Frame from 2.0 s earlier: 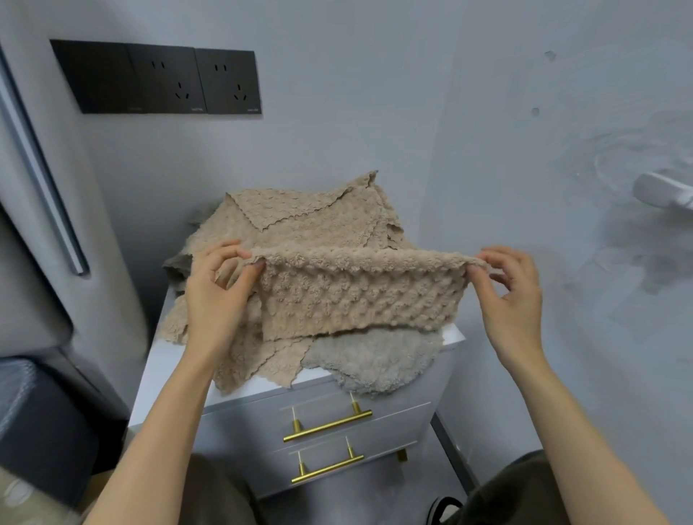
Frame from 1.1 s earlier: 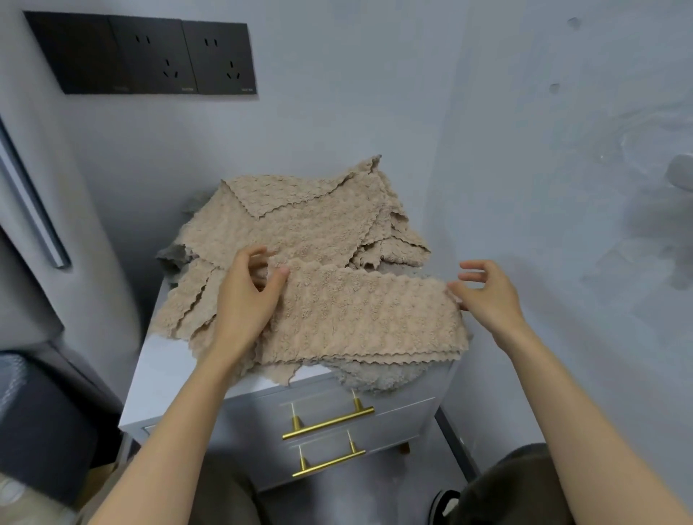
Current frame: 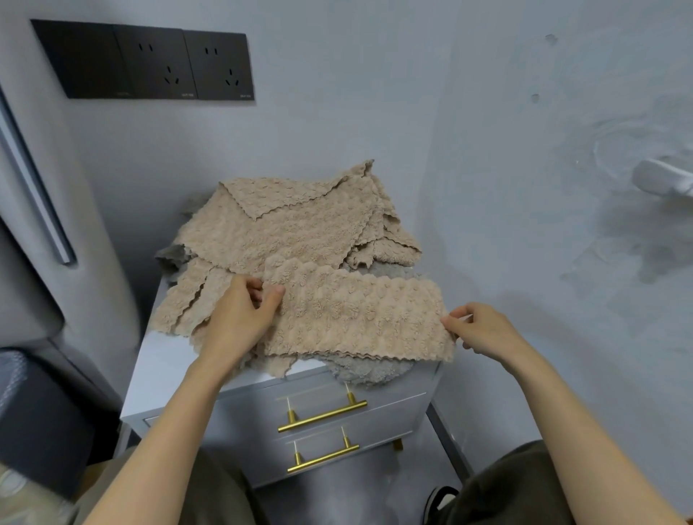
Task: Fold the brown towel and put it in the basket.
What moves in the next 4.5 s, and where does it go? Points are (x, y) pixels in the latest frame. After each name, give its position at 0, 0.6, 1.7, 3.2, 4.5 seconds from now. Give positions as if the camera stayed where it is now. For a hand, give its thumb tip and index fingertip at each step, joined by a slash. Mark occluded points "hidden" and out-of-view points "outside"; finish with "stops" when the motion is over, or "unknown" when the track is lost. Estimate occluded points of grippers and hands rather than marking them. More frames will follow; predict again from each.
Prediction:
brown textured towel: (357, 313) (371, 300) (374, 279) (383, 282) (384, 279)
left hand: (282, 283)/(261, 284) (306, 292)/(303, 296) (347, 315)/(347, 340) (358, 312)/(356, 313) (353, 319)/(358, 311)
right hand: (440, 317)/(446, 325) (456, 266)/(459, 265) (397, 324)/(375, 301) (423, 321)/(423, 326) (423, 324)/(412, 317)

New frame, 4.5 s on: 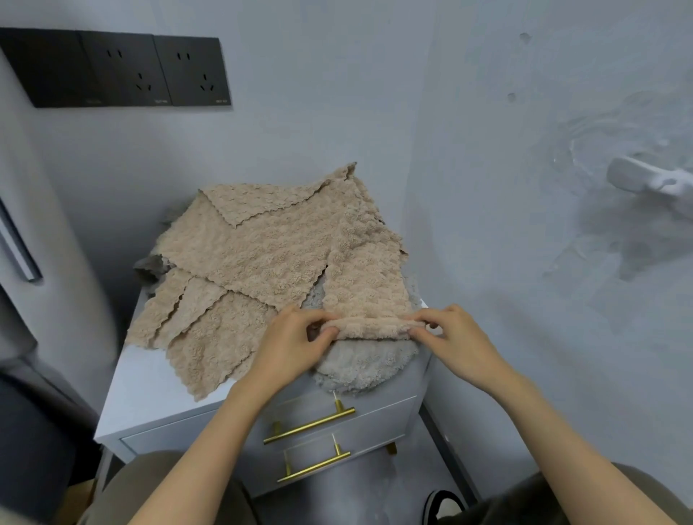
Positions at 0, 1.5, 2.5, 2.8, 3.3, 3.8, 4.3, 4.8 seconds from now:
brown textured towel: (367, 284) (365, 274) (373, 296) (374, 295) (374, 290) (375, 311) (375, 308) (374, 304)
left hand: (337, 325)/(342, 316) (334, 313)/(347, 292) (353, 319)/(363, 309) (359, 341)/(367, 315) (350, 321)/(361, 298) (354, 317)/(345, 334) (354, 318)/(362, 310) (345, 326)/(360, 296)
right hand: (408, 327)/(397, 321) (412, 311)/(389, 292) (422, 322)/(411, 306) (411, 349)/(394, 321) (412, 322)/(396, 295) (415, 320)/(406, 309) (408, 316)/(399, 308) (408, 326)/(389, 297)

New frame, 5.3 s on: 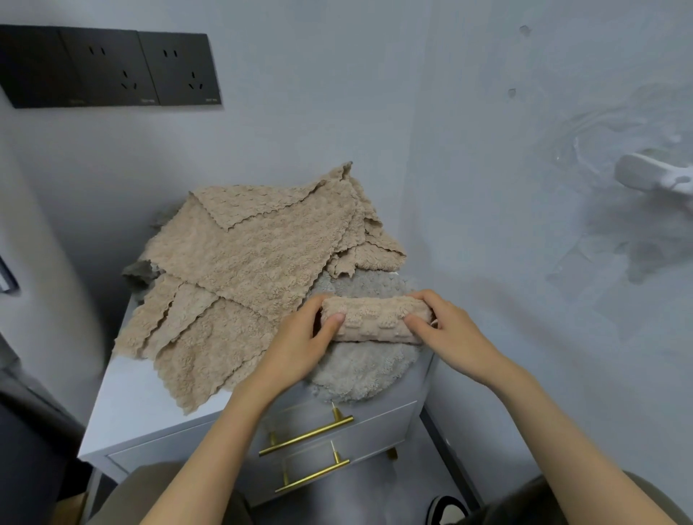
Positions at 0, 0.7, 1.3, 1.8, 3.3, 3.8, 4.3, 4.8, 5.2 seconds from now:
brown textured towel: (375, 319) (371, 330) (373, 329) (462, 378) outside outside outside outside outside
left hand: (343, 315)/(343, 311) (343, 320)/(335, 305) (340, 317)/(339, 317) (419, 316)/(410, 298) outside outside outside outside outside
right hand: (404, 314)/(400, 306) (400, 328)/(409, 330) (405, 317)/(411, 317) (443, 386)/(427, 354) outside outside outside outside outside

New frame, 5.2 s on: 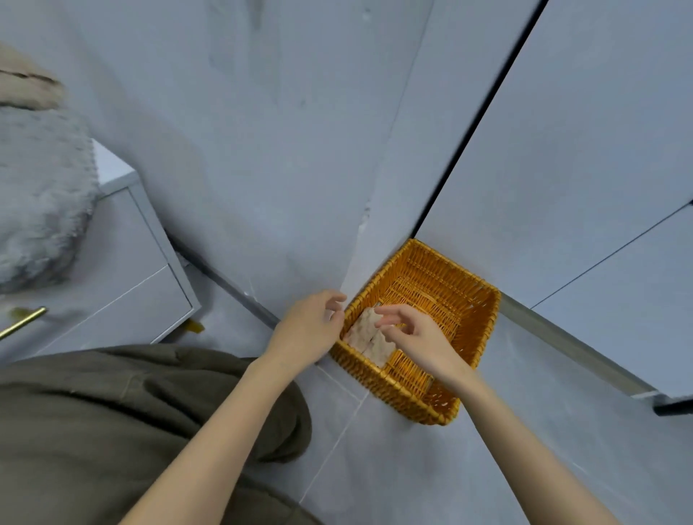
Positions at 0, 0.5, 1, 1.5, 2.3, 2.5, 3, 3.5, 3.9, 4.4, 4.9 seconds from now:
left hand: (341, 307)/(348, 293) (166, 228)/(182, 199) outside outside outside outside outside outside outside outside outside
right hand: (380, 324)/(373, 311) (258, 242)/(236, 220) outside outside outside outside (2, 119)/(49, 143) (49, 134)/(73, 144) (81, 111)/(97, 128) (93, 163)/(113, 175) (97, 69)/(91, 78)

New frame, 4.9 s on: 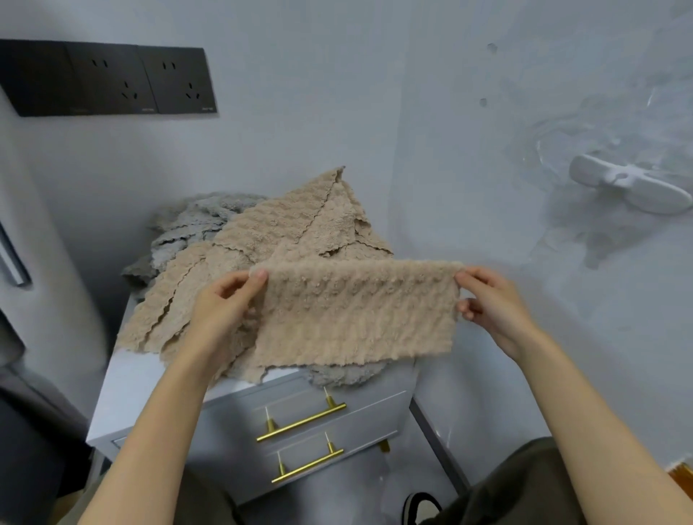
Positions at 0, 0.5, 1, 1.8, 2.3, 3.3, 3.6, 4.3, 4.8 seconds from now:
brown textured towel: (355, 312) (340, 269) (325, 307) (329, 298) (327, 302) (323, 302) (326, 302) (361, 297) (346, 306)
left hand: (267, 271)/(273, 276) (225, 241)/(228, 236) (247, 294)/(237, 266) (243, 273)/(237, 286) (248, 295)/(240, 303) (255, 267)/(251, 276) (253, 267)/(251, 267) (302, 321)/(297, 306) (307, 351)/(297, 339)
right hand: (455, 275)/(451, 280) (457, 232)/(457, 229) (390, 286)/(390, 275) (415, 268)/(420, 280) (406, 291)/(414, 300) (391, 275)/(401, 276) (386, 267)/(394, 293) (437, 233)/(420, 208) (382, 233)/(364, 209)

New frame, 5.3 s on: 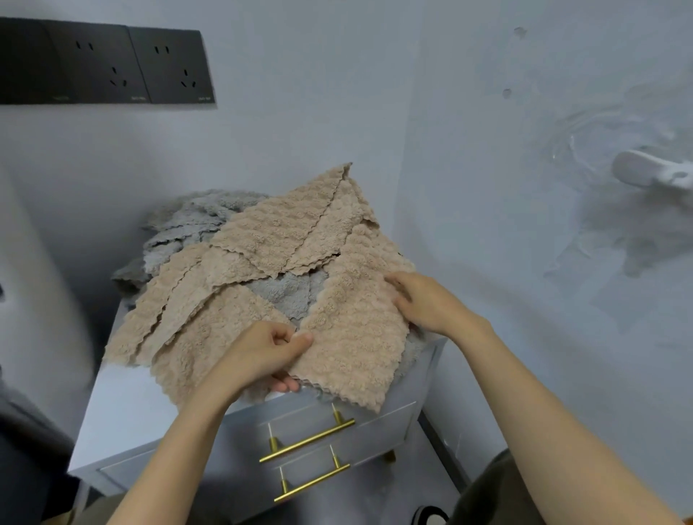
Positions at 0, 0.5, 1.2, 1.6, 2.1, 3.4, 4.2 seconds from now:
brown textured towel: (355, 317) (357, 309) (364, 299) (361, 307) (365, 307) (371, 295) (370, 290)
left hand: (315, 337)/(302, 357) (308, 332)/(306, 347) (300, 349)/(323, 317) (317, 338)/(301, 363) (325, 344)/(320, 336) (334, 319)/(326, 324) (326, 335)/(351, 316)
right hand: (394, 294)/(383, 276) (356, 405)/(351, 365) (379, 354)/(377, 353) (381, 357)/(412, 371) (388, 361)/(392, 355) (399, 331)/(411, 330) (400, 359)/(381, 332)

